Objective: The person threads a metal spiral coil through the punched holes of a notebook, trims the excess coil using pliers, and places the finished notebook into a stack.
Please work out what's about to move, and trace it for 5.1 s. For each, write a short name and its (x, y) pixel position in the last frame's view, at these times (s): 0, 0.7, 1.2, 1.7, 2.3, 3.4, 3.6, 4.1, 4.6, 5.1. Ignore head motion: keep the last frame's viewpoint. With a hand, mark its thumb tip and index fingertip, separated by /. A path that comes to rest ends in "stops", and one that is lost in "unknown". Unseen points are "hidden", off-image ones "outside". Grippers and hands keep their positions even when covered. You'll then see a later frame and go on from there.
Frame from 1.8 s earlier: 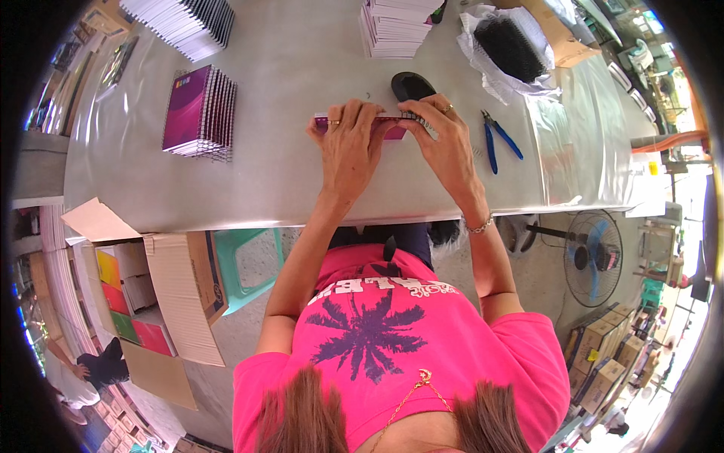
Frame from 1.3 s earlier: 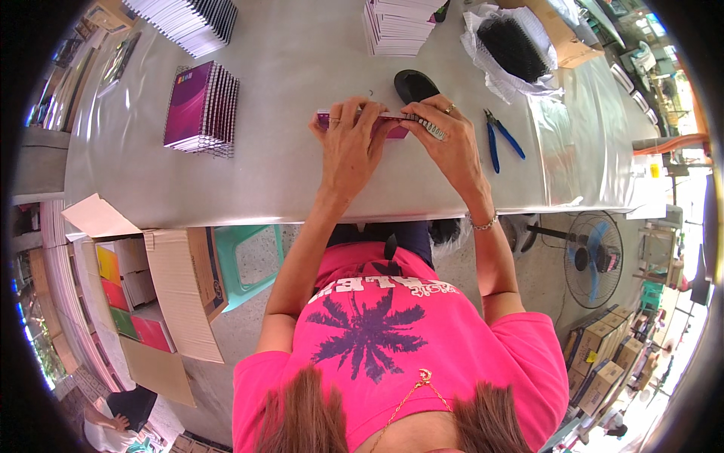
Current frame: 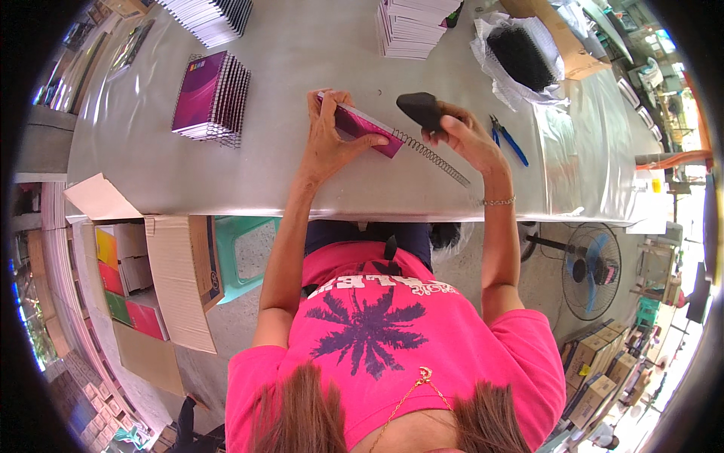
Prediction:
purple notebook: (361, 126) (356, 127) (360, 128) (356, 130) (366, 132) (365, 131) (371, 134) stops
black spiral coil: (432, 155) (420, 175) (421, 166) (412, 175) (426, 161) (408, 157) (408, 144) (397, 149) (392, 146) (388, 141)
black curved rubber pad: (422, 111) (410, 134) (427, 123) (409, 135) (434, 131) (402, 123) (414, 118) (392, 132) (380, 123) (372, 114)
left hand: (383, 141)/(350, 101) (380, 145)/(346, 107) (384, 145)/(350, 107) (378, 149)/(347, 109) (386, 145)/(340, 82) (379, 146)/(342, 88) (376, 140)/(341, 95) (373, 140)/(345, 108) (361, 137)/(347, 104) (354, 129)/(354, 97)
right hand: (431, 130)/(416, 112) (421, 150)/(406, 132) (438, 136)/(421, 118) (403, 151)/(400, 133) (470, 144)/(435, 127) (398, 138)/(398, 125) (423, 117)/(409, 117) (405, 132)/(395, 133) (394, 136)/(385, 124) (380, 129)/(379, 117)

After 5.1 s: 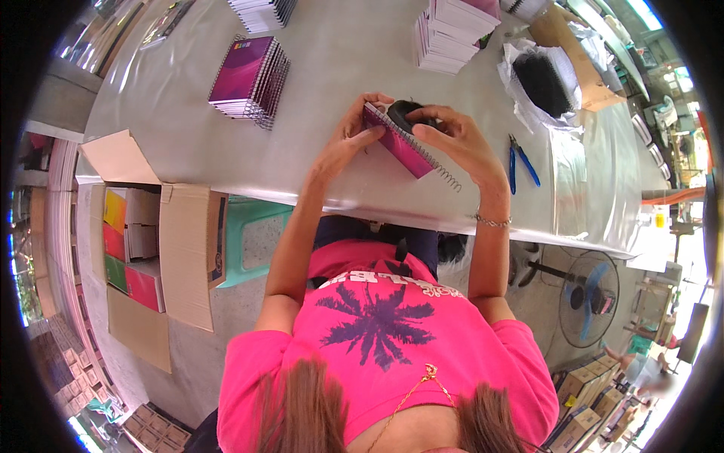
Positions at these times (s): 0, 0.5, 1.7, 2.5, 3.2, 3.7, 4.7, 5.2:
purple notebook: (398, 142) (398, 146) (410, 136) (411, 131) (323, 58) (236, 70) stops
purple notebook: (475, 6) (475, 6) (475, 6) (475, 6) (475, 6) (475, 6) outside (423, 87)
black spiral coil: (415, 146) (411, 146) (415, 123) (413, 117) (315, 36) (263, 71) stops
black curved rubber pad: (408, 117) (404, 115) (454, 119) stops
blue-handled pliers: (518, 160) (518, 160) (463, 152) (385, 154) (484, 153) (519, 161) (520, 165) (520, 167)
left hand: (385, 130)/(388, 101) (386, 131)/(392, 98) (390, 129)/(386, 121) (372, 132)/(382, 117) (285, 69)/(277, 60) (205, 81)/(202, 86) (215, 78)/(207, 77) (385, 85)/(399, 65)
right hand: (411, 132)/(410, 123) (406, 128)/(403, 120) (446, 166)/(470, 141) (383, 174)/(400, 141) (469, 155)/(480, 140) (509, 164)/(529, 155) (489, 2)/(492, 6) (429, 90)/(419, 73)

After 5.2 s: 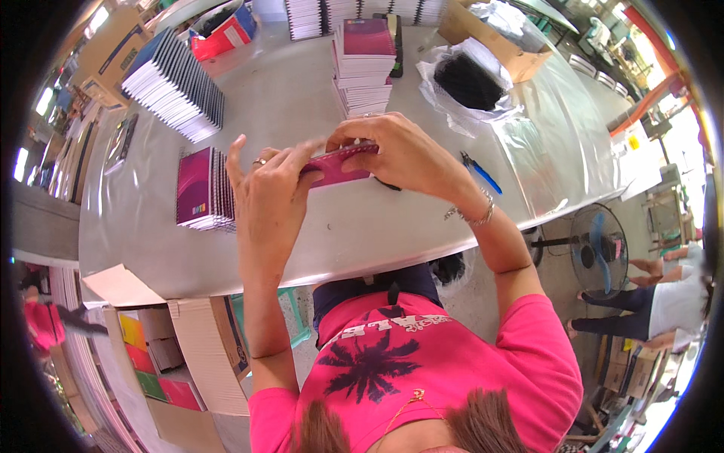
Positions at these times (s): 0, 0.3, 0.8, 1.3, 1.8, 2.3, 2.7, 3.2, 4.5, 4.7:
purple notebook: (337, 166) (338, 200) (333, 206) (331, 212) stops
black spiral coil: hidden hidden (470, 64) (414, 183) (404, 191) (402, 195) (408, 191) (407, 189) (397, 201) (396, 203)
left hand: (312, 169)/(317, 146) (321, 201)/(323, 193) (334, 208)/(340, 190) (382, 205)/(345, 196) (374, 206)/(350, 201) (374, 205)/(351, 199) (368, 207)/(353, 196) (352, 203)/(330, 190) (356, 208)/(326, 198) (356, 209)/(326, 199)
right hand: (353, 154)/(339, 142) (459, 66)/(463, 60) (474, 63)/(472, 54) (396, 188)/(387, 179) (393, 202)/(387, 189) (393, 201)/(388, 197) (380, 197)/(384, 189) (375, 192)/(379, 188) (372, 206)/(369, 190) (373, 207)/(372, 192)

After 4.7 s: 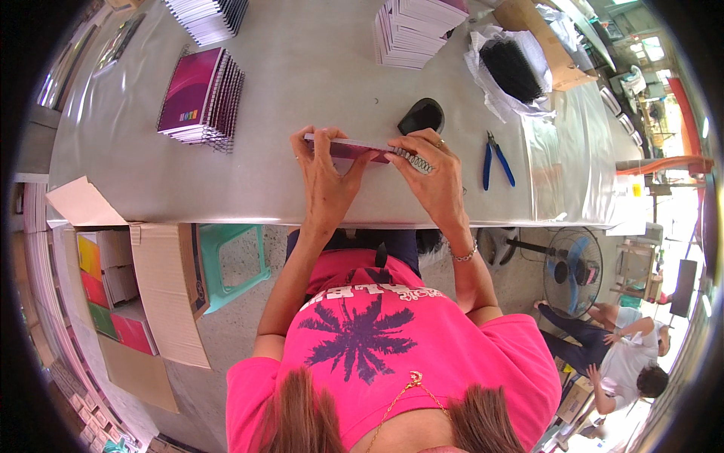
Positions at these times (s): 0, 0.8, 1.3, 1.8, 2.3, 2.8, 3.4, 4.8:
purple notebook: (350, 149) (347, 139) (346, 142) (353, 146) (353, 152) (356, 147) (355, 147) (374, 138)
black spiral coil: (419, 162) (422, 182) (404, 182) (405, 179) (392, 178) (378, 156) (371, 153) (383, 123)
black curved rubber pad: (422, 117) (419, 158) (404, 152) (405, 156) (397, 153) (388, 133) (375, 132) (425, 91)
blue-handled pliers: (494, 156) (494, 156) (494, 156) (494, 156) (494, 156) (494, 156) (494, 156) (357, 171)
left hand: (370, 155)/(341, 135) (370, 152)/(336, 117) (368, 159)/(333, 122) (371, 160)/(331, 104) (368, 163)/(329, 99) (368, 164)/(333, 100) (369, 164)/(334, 101) (341, 140)/(344, 124)
right hand: (392, 159)/(395, 142) (441, 184)/(408, 145) (410, 173)/(396, 146) (422, 169)/(400, 146) (405, 172)/(390, 148) (385, 159)/(378, 130) (376, 148)/(366, 129) (358, 189)/(368, 150)

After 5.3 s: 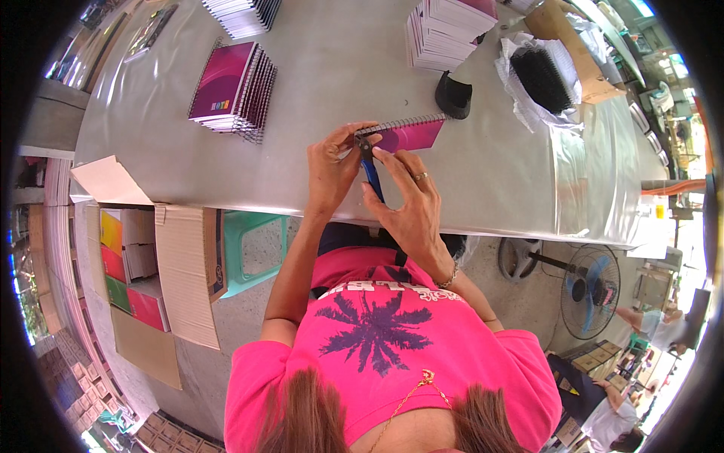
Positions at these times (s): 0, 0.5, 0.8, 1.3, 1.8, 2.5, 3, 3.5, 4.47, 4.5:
purple notebook: (402, 136) (402, 134) (404, 134) (214, 41) (205, 77) (229, 73) (232, 75) (221, 80) stops
purple notebook: (477, 6) (477, 6) (477, 6) (477, 6) (477, 6) (477, 6) (477, 6) outside (395, 140) (394, 140)
black spiral coil: (400, 123) (400, 121) (401, 120) (196, 16) (220, 67) hidden hidden hidden (245, 77) (245, 77)
blue-handled pliers: (370, 166) (373, 168) (384, 182) (501, 159) (502, 158) (507, 155) (515, 168) stops
left hand: (362, 142)/(371, 124) (362, 142)/(370, 125) (365, 144)/(372, 127) (166, 53)/(161, 40) (216, 19)/(241, 14) (271, 70)/(233, 38) (264, 67)/(227, 42) (309, 34)/outside (382, 145)/(388, 130) (387, 146)/(390, 128)
right hand: (371, 186)/(380, 150) (372, 187)/(380, 155) (394, 172)/(375, 163) (492, 165)/(504, 149) (495, 164)/(508, 151) (496, 154)/(506, 141) (503, 25)/(504, 19) (487, 0)/(491, 3) (526, 82)/(530, 72) (524, 81)/(528, 71)

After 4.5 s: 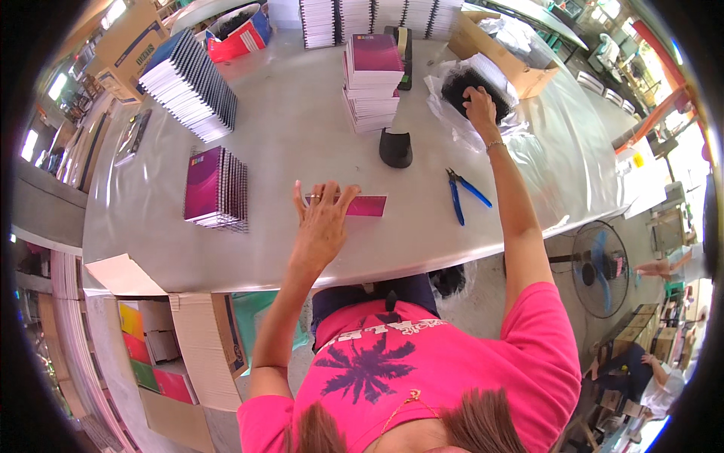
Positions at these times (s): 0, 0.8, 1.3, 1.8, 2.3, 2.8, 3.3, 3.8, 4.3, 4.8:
black spiral coil: hidden (420, 168) (413, 194) (413, 195) (414, 185) (419, 189) (415, 186) (412, 192) (403, 191) (411, 216)
left hand: (351, 210)/(350, 195) (386, 203)/(361, 192) (383, 205)/(363, 194) (386, 202)/(364, 191) (372, 198)/(361, 185) (365, 198)/(346, 185) (365, 200)/(343, 190) (364, 201)/(343, 190) (361, 200)/(338, 187) (360, 208)/(334, 189)
right hand: (466, 106)/(465, 95) (414, 168)/(408, 162) (401, 199)/(395, 191) (400, 194)/(396, 192) (389, 189)/(391, 186) (385, 190)/(387, 185) (379, 194)/(383, 180) (382, 195)/(382, 184) (383, 194)/(385, 181) (398, 174)/(399, 149)

